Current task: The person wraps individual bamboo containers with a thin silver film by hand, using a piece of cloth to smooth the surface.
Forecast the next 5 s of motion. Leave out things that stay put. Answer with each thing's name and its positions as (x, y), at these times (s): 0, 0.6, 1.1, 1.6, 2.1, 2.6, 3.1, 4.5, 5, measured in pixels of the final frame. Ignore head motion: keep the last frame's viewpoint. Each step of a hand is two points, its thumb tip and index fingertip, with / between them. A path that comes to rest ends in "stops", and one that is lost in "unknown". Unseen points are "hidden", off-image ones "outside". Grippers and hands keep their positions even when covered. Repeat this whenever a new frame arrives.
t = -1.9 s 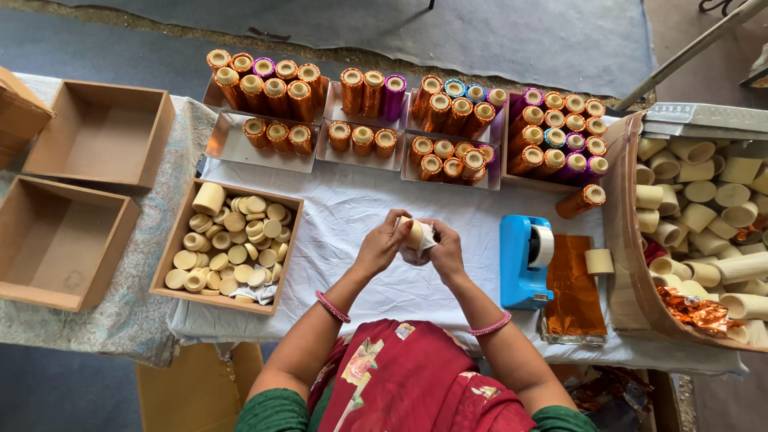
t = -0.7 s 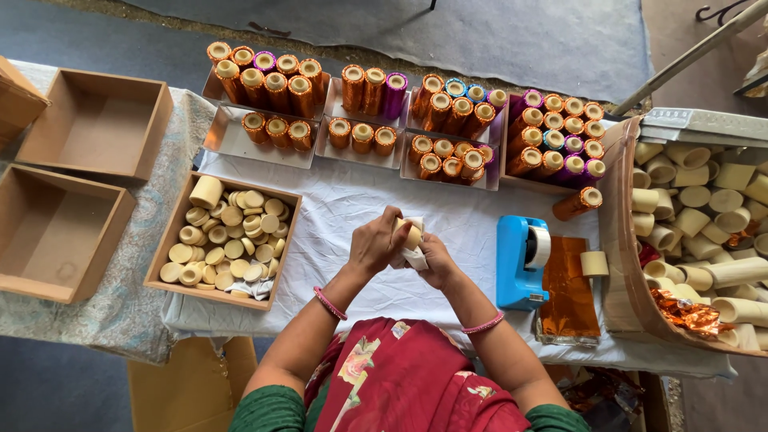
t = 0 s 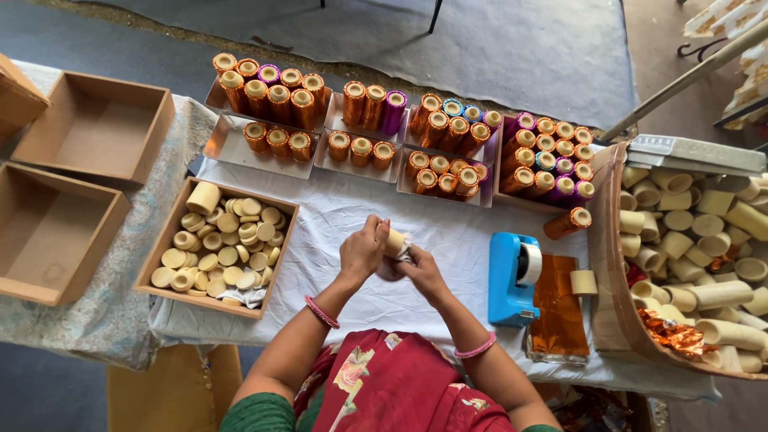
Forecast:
short cream bamboo container: (394, 244) (403, 248) (407, 244) (411, 241) (393, 242) (408, 249) (392, 256) (393, 260) (414, 247)
small white cloth: (404, 252) (406, 270) (418, 257) (417, 258) (409, 228) (403, 229) (402, 245) (404, 249) (419, 268)
left hand: (385, 220)/(380, 228) (399, 230)/(392, 234) (404, 231)/(398, 234) (415, 250)/(403, 228) (385, 220)/(390, 235) (401, 228)/(399, 241) (391, 234)/(396, 258) (396, 240)/(400, 261) (417, 261)/(407, 234)
right hand: (399, 264)/(395, 253) (408, 252)/(401, 244) (413, 247)/(414, 234) (432, 231)/(408, 236) (411, 249)/(406, 241) (414, 249)/(409, 234) (411, 254)/(400, 249) (415, 255)/(412, 244) (425, 236)/(410, 239)

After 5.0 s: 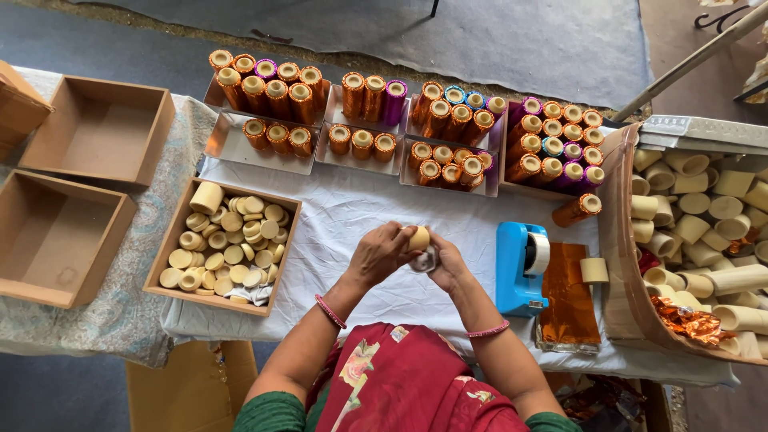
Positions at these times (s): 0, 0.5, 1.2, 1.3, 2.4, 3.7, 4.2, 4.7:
short cream bamboo container: (418, 239) (397, 231) (396, 244) (398, 246) (398, 229) (407, 244) (417, 232) (396, 237)
small white cloth: (424, 259) (424, 210) (405, 237) (406, 235) (409, 238) (414, 221) (426, 247) (407, 224)
left hand: (421, 253)/(410, 226) (386, 211)/(396, 228) (394, 221)/(397, 243) (396, 221)/(399, 242) (398, 218)/(391, 218) (404, 225)/(395, 231) (422, 241)/(409, 220) (389, 215)/(398, 230)
right hand: (429, 228)/(414, 231) (421, 236)/(419, 219) (415, 246)/(404, 238) (414, 246)/(407, 236) (414, 248)/(411, 238) (418, 240)/(416, 229) (430, 232)/(417, 232) (406, 249)/(406, 239)

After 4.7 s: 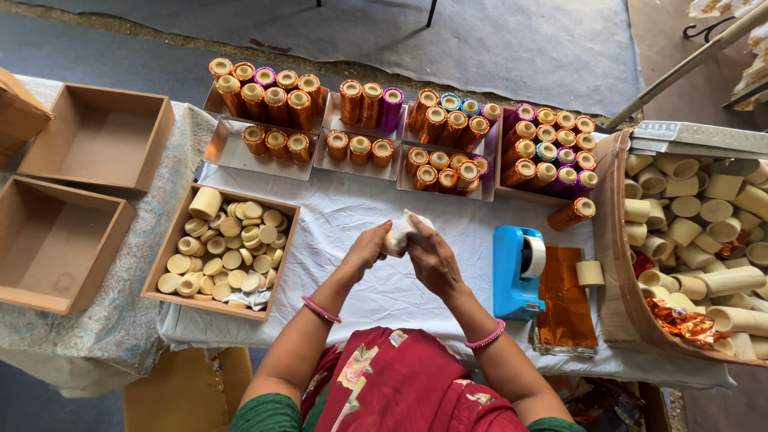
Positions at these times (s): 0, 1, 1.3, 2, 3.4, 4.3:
short cream bamboo container: (394, 242) (412, 236) (408, 230) hidden hidden (416, 248)
small white cloth: (404, 229) (419, 254) (427, 216) (393, 250) (408, 236) (424, 257)
left hand: (386, 221)/(396, 236) (415, 250)/(407, 235) (412, 233)/(390, 217) (385, 221)/(395, 223) (397, 228)/(408, 244) (426, 263)/(414, 245)
right hand: (404, 254)/(403, 244) (441, 222)/(406, 227) (422, 232)/(414, 221) (403, 253)/(402, 236) (405, 246)/(409, 242) (417, 231)/(407, 240)

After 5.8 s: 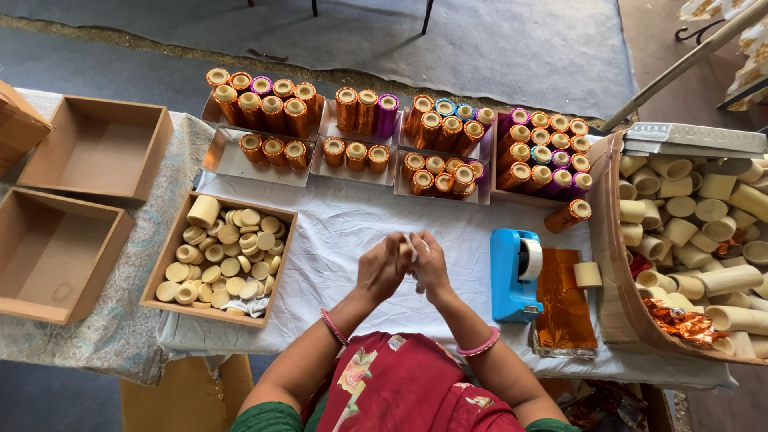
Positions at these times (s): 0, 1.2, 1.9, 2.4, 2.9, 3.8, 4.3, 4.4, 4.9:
short cream bamboo container: (406, 252) (405, 255) (390, 252) (395, 257) stops
small white cloth: (412, 251) (409, 237) (393, 246) (401, 238) (399, 244) (406, 246) (405, 260) (398, 270) (402, 270)
left hand: (417, 253)/(405, 241) (412, 266)/(401, 241) (396, 262)/(394, 244) (404, 274)/(395, 253) (399, 269)/(397, 250) stops
right hand: (413, 236)/(409, 246) (416, 237)/(413, 230) (402, 271)/(388, 255) (405, 249)/(403, 248) (397, 257)/(399, 255) (405, 258)/(405, 259) (407, 258)/(407, 257) (403, 264)/(402, 263) (408, 265)/(408, 262)

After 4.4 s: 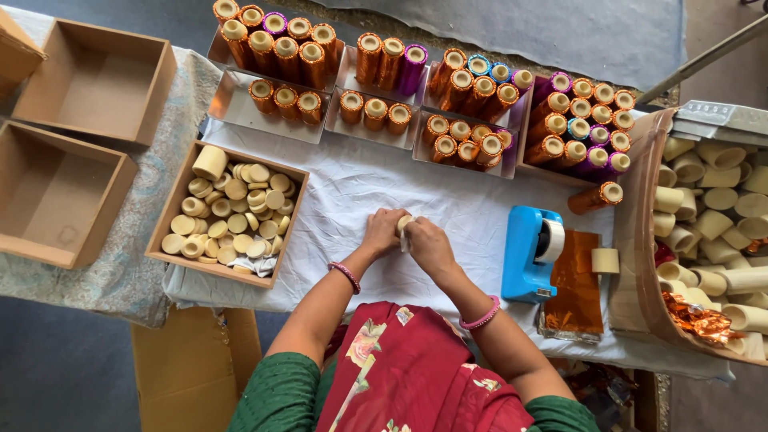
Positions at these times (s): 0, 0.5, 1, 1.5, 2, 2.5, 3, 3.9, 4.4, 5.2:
small white cloth: (404, 240) (408, 240) (407, 238) (409, 234) (411, 233) (414, 212) (415, 252) (404, 238) (416, 225) (415, 229)
right hand: (410, 235)/(409, 233) (414, 236)/(415, 232) (412, 232)/(411, 229) (413, 230)/(411, 229) (413, 230)/(414, 227) (415, 224)/(410, 218) (407, 234)/(405, 226) (410, 225)/(408, 216) stops

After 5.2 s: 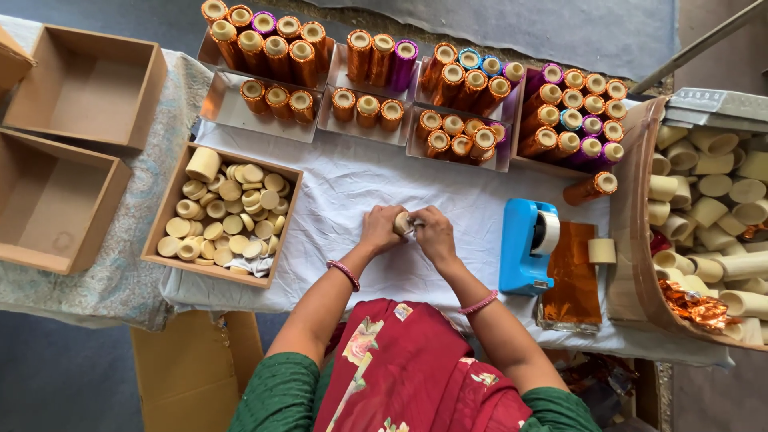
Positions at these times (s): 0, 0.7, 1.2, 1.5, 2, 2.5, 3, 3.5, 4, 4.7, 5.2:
right hand: (420, 222)/(412, 214) (413, 224)/(409, 220) (416, 228)/(409, 219) (416, 224)/(410, 217) (416, 221)/(410, 214) (412, 227)/(405, 220) (411, 224)/(405, 218) (409, 228)/(402, 221) (411, 235)/(404, 227) (411, 225)/(404, 220) (413, 226)/(406, 218)

